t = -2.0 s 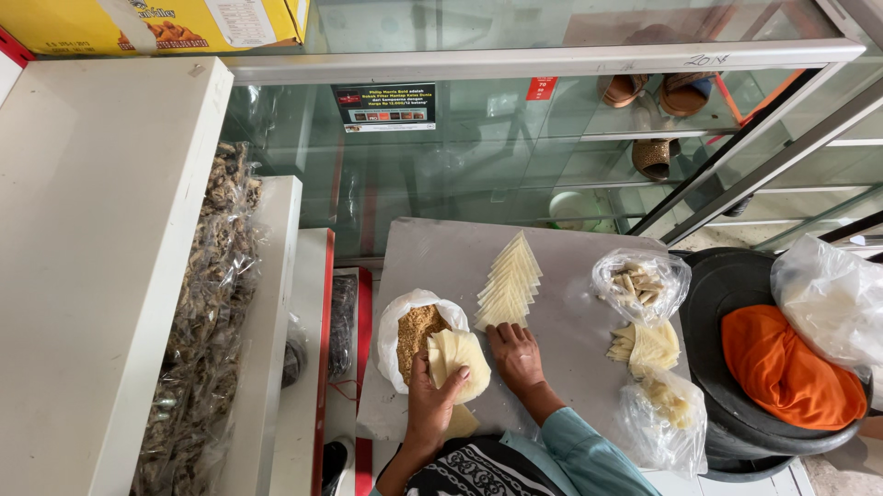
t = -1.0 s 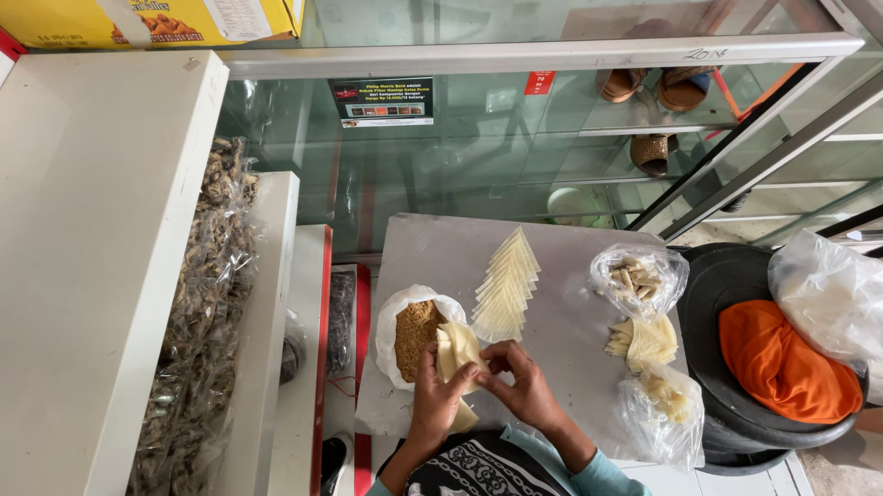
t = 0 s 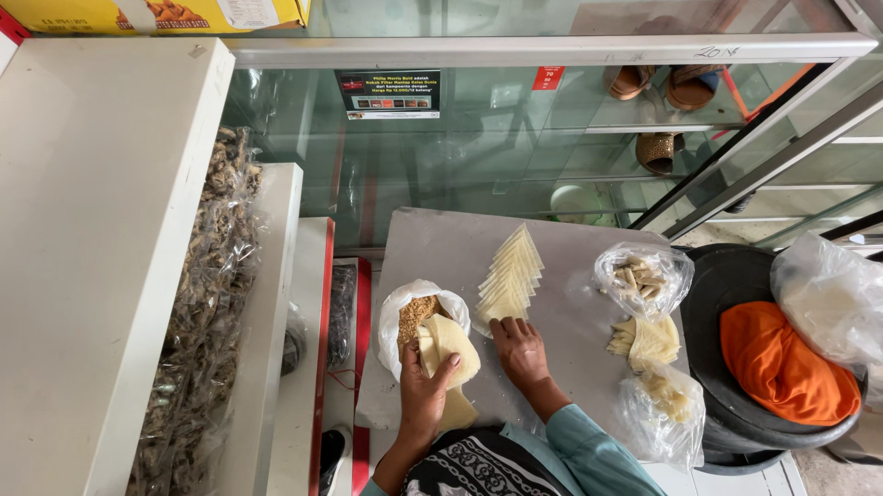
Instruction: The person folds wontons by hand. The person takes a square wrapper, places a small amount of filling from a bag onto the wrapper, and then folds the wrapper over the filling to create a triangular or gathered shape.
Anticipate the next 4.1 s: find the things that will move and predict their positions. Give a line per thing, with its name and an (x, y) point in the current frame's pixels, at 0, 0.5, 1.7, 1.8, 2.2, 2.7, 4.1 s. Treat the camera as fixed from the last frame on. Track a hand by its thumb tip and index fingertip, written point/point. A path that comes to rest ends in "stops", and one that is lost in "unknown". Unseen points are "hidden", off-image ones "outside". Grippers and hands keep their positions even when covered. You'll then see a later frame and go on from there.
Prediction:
stack of pale yellow wrappers: (448, 350) (451, 352) (467, 348) (466, 350) (467, 353) (457, 353) (456, 353)
single pale wrapper: hidden hidden hidden hidden (499, 352) (529, 289) (497, 325)
left hand: (455, 358)/(438, 332) (457, 359)/(441, 335) (474, 366)/(464, 340) (475, 368)/(463, 342) (471, 370)/(460, 342) (456, 370)/(445, 341) (459, 365)/(447, 338)
right hand: (502, 338)/(495, 323) (491, 349)/(486, 335) (489, 376)/(490, 364) (488, 379)/(487, 368) (512, 353)/(503, 354) (530, 310)/(530, 305) (494, 357)/(495, 339)

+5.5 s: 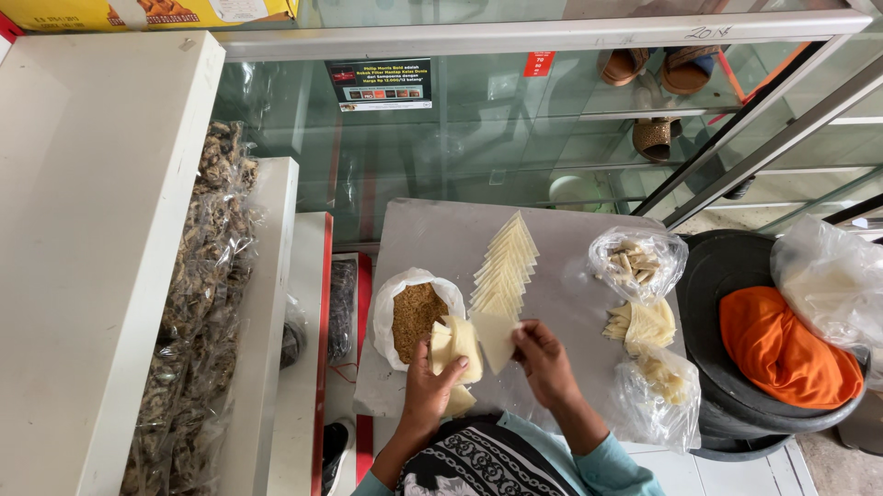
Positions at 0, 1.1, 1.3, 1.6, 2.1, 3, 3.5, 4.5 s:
left hand: (464, 359)/(452, 334) (448, 354)/(431, 328) (449, 352)/(435, 328) (448, 349)/(449, 331) (462, 355)/(454, 338) (463, 356)/(462, 341) (470, 363)/(460, 342) (469, 366)/(459, 343)
right hand: (519, 333)/(511, 331) (489, 350)/(482, 335) (483, 341)/(483, 330) (477, 369)/(478, 343) (481, 367)/(478, 354) (484, 376)/(484, 354) (489, 365)/(482, 357) (490, 362)/(482, 359)

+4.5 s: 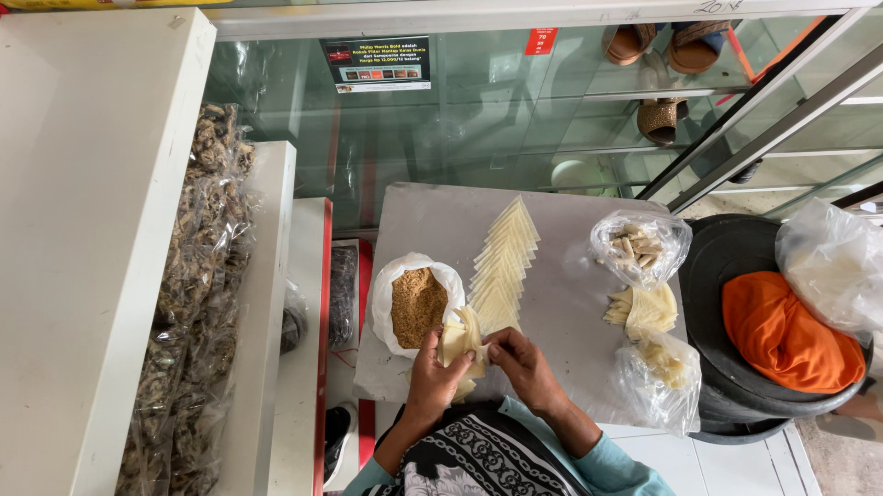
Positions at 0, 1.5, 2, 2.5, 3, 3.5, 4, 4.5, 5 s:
single pale wrapper: (479, 342) (542, 309) (497, 319) (497, 319) (497, 319) (497, 319) (497, 319) hidden hidden
single pale wrapper: hidden hidden hidden hidden hidden (486, 331) (521, 307) (495, 327) (498, 324)
left hand: (471, 353)/(461, 331) (451, 347)/(441, 324) (450, 350)/(438, 325) (450, 349)/(440, 328) (454, 348)/(444, 326) (471, 351)/(460, 329) (455, 345)/(442, 324) stops
right hand: (492, 349)/(484, 346) (558, 298)/(560, 297) (503, 339)/(498, 332) (491, 347)/(487, 338) (493, 334)/(493, 323) (492, 348)/(485, 340) (521, 326)/(524, 320) (502, 353)/(495, 341) (489, 352)/(492, 338)

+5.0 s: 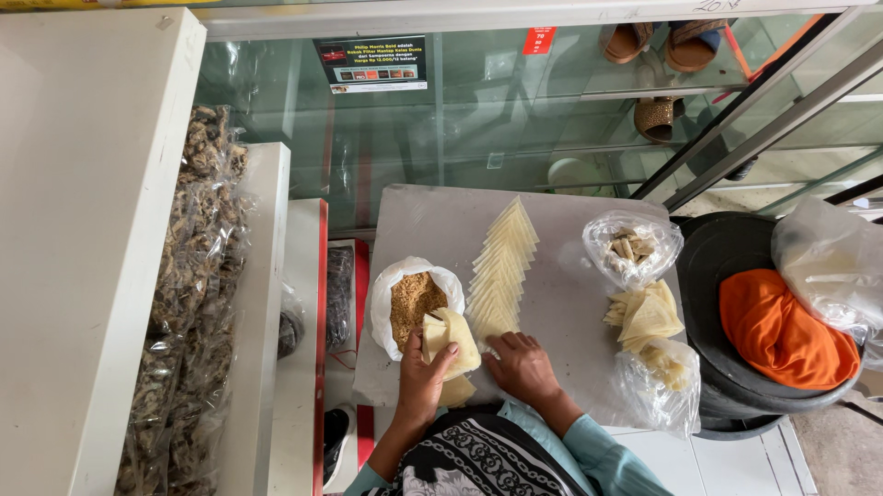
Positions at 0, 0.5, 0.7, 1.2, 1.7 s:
single pale wrapper: hidden hidden hidden (487, 341) (512, 314)
left hand: (453, 346)/(445, 327) (466, 349)/(460, 332) (475, 358)/(464, 331) (471, 357)/(462, 333) (455, 343)/(442, 318)
right hand: (487, 354)/(489, 340) (479, 367)/(483, 344) (482, 366)/(487, 347) (500, 348)/(496, 343) (518, 331)/(516, 322)

